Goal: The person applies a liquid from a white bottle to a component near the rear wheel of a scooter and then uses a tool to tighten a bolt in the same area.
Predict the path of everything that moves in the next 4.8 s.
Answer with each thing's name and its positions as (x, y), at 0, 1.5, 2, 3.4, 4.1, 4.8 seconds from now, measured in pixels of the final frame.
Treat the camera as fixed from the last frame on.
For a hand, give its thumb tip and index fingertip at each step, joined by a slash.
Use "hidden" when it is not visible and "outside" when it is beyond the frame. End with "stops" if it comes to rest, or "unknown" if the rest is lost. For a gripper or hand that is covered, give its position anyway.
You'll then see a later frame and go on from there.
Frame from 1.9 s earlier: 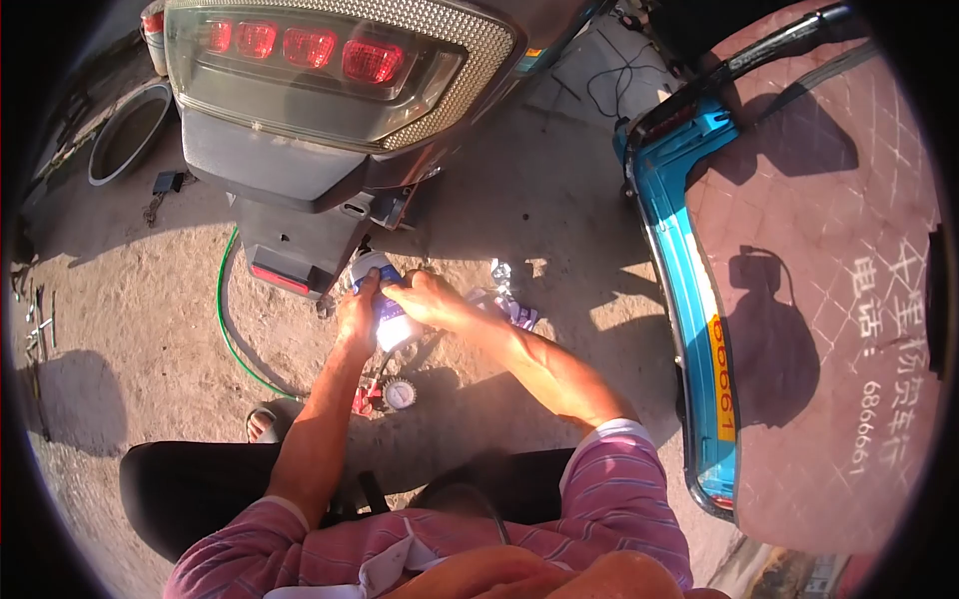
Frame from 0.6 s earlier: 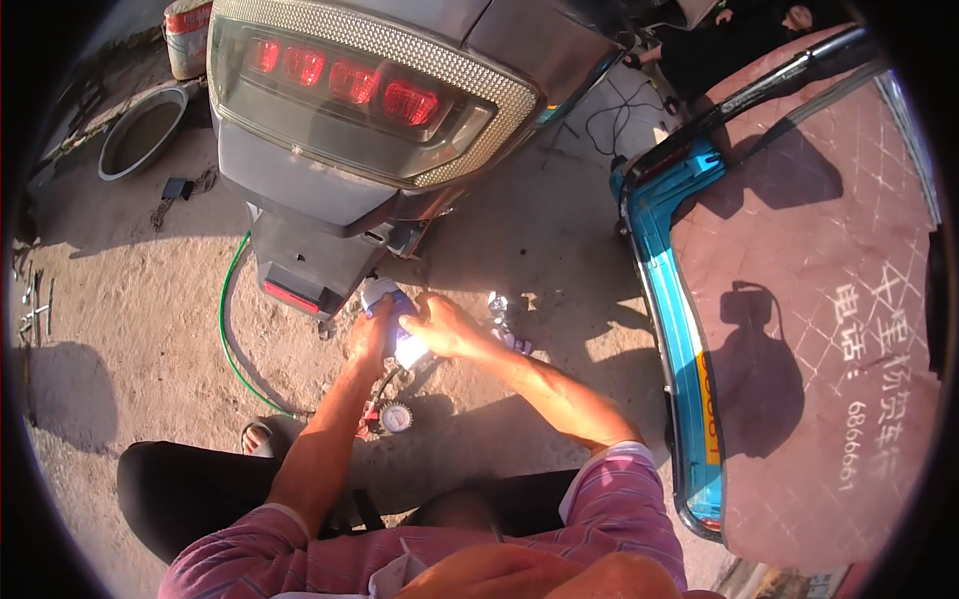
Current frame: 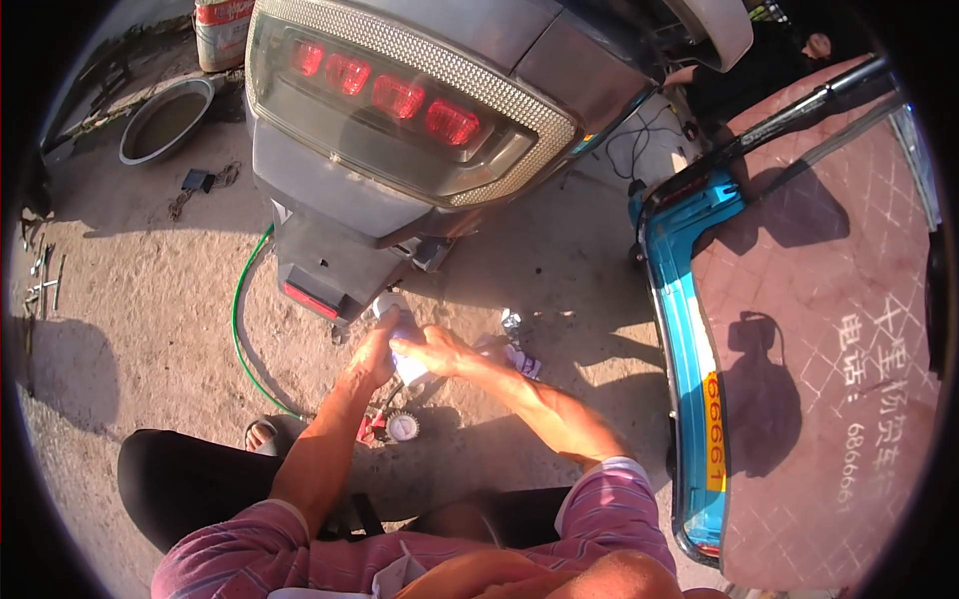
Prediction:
left hand: (392, 310)/(410, 316) (394, 306)/(403, 331) (373, 303)/(395, 318) (391, 304)/(412, 318) stops
right hand: (396, 345)/(418, 349) (401, 320)/(418, 340) (385, 324)/(404, 336) (406, 317)/(419, 330) (396, 317)/(407, 327) (403, 323)/(417, 337)

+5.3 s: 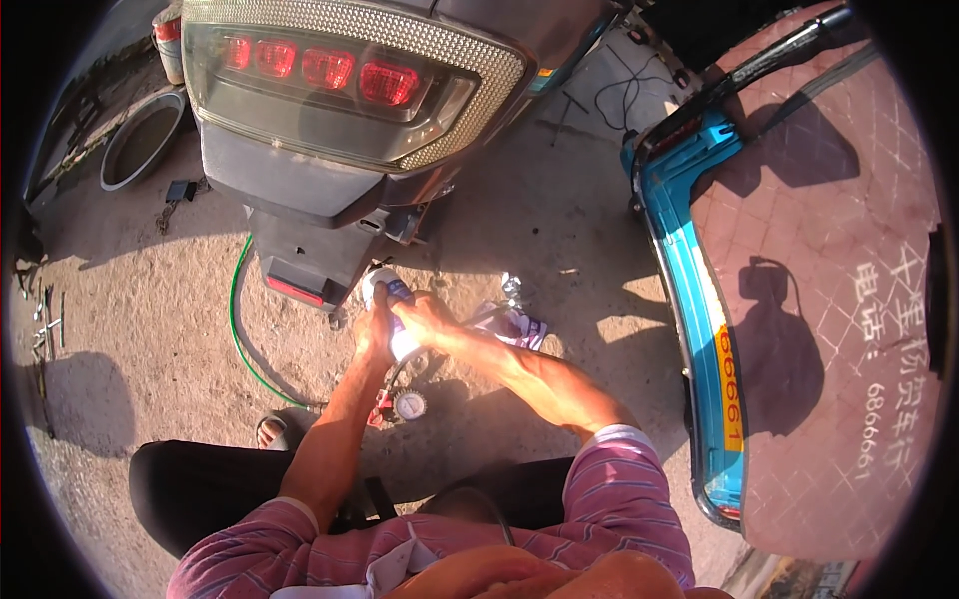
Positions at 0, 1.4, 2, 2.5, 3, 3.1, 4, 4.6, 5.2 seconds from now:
right hand: (392, 300)/(408, 311) (395, 312)/(405, 308) (398, 310)/(403, 300) (405, 328)/(401, 302) (406, 280)/(390, 303) (409, 279)/(389, 299) (396, 282)/(378, 304) (401, 293)/(407, 308) (387, 300)/(387, 320)

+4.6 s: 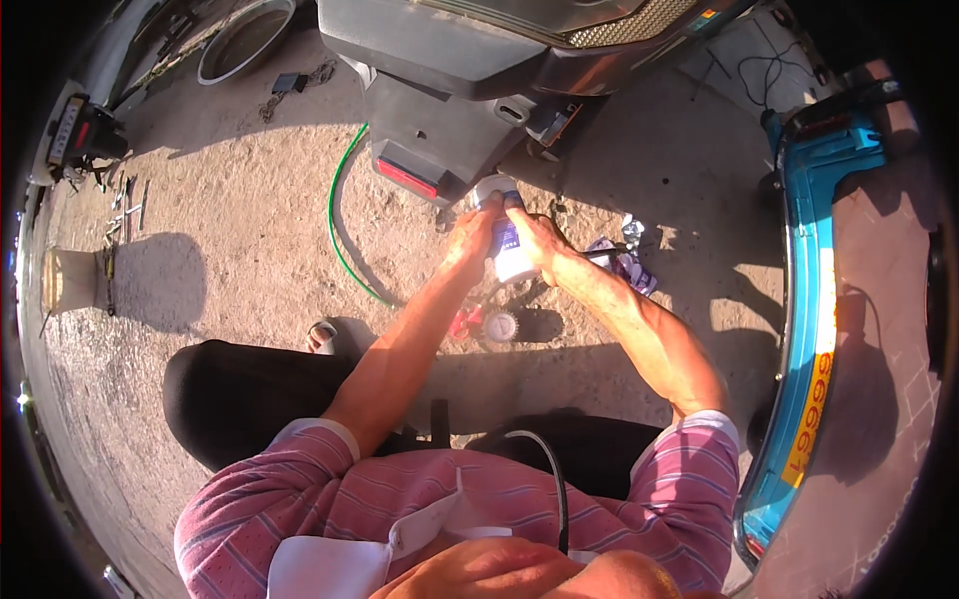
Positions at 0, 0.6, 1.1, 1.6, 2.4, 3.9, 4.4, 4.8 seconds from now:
white plastic squeeze bottle with blue label: (505, 229) (491, 229) stops
left hand: (490, 196)/(504, 216) (484, 200)/(504, 212) (487, 204)/(500, 216) (490, 202)/(513, 212) (486, 211)/(503, 213) (469, 197)/(488, 216) (481, 199)/(494, 210) (475, 202)/(494, 213)
right hand: (508, 206)/(511, 224) (494, 209)/(488, 231) (496, 215)/(491, 244) (503, 210)/(488, 231) (497, 221)/(491, 237) (486, 210)/(497, 228) (497, 200)/(510, 231) (496, 206)/(505, 229)

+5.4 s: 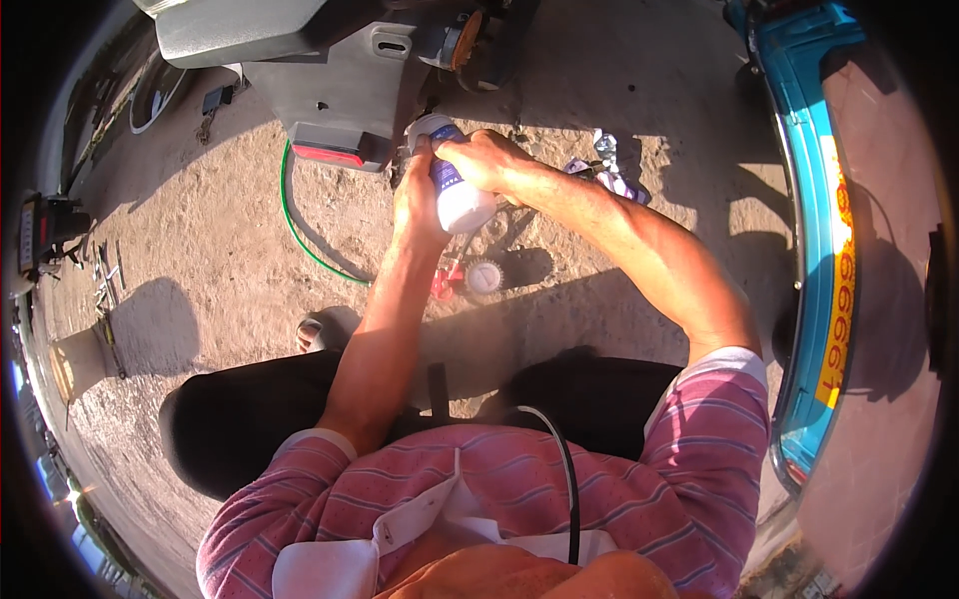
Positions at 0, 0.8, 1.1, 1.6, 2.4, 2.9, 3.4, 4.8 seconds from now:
left hand: (424, 140)/(466, 143) (427, 141)/(469, 139) (422, 142)/(460, 142) (414, 149)/(450, 149) (442, 153)/(447, 164) (447, 162)/(459, 176) (448, 165)/(457, 165) (424, 145)/(455, 155)
right hand: (436, 147)/(452, 166) (435, 150)/(464, 151) (434, 148)/(441, 159) (470, 129)/(434, 155) (464, 132)/(459, 152) (459, 147)/(451, 153) (452, 146)/(471, 155) (444, 151)/(444, 146)

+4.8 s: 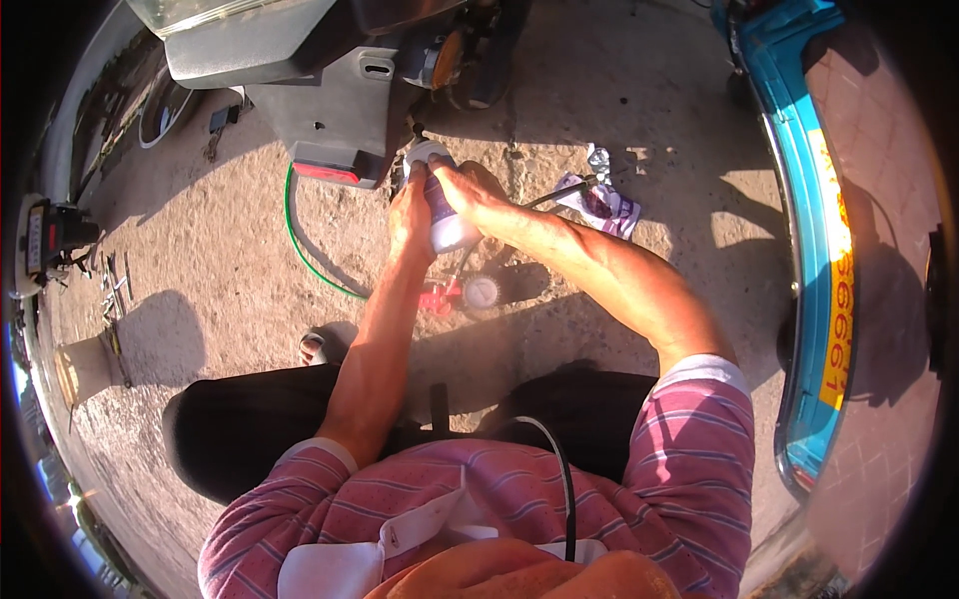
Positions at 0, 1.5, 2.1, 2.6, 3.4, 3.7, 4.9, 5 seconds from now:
white plastic squeeze bottle with blue label: (441, 198) (436, 182) (436, 181) (438, 187) (423, 180) (441, 190) (433, 196) (444, 196)
left hand: (409, 166)/(441, 175) (412, 152)/(438, 157) (416, 154)/(432, 153) (414, 163)/(437, 165) (409, 160)/(421, 162) (421, 166)/(432, 169) stops
right hand: (429, 171)/(430, 166) (420, 138)/(425, 160) (429, 138)/(418, 162) (434, 161)/(441, 178) (425, 164)/(457, 167) (434, 142)/(432, 164) (438, 159)/(439, 169) (442, 172)/(452, 184)

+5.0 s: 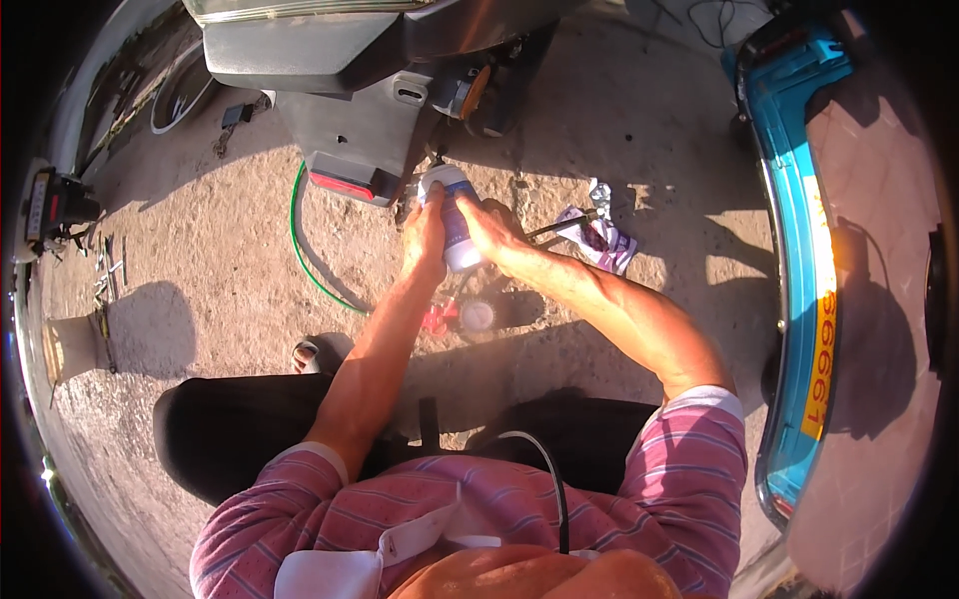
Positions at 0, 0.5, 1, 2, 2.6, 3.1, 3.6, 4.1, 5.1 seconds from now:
right hand: (455, 195)/(462, 207) (454, 190)/(467, 220) (455, 196)/(470, 205) (449, 176)/(441, 193) (441, 180)/(443, 200) (452, 181)/(451, 203) (452, 175)/(461, 205) (451, 195)/(465, 211) (448, 199)/(468, 222)

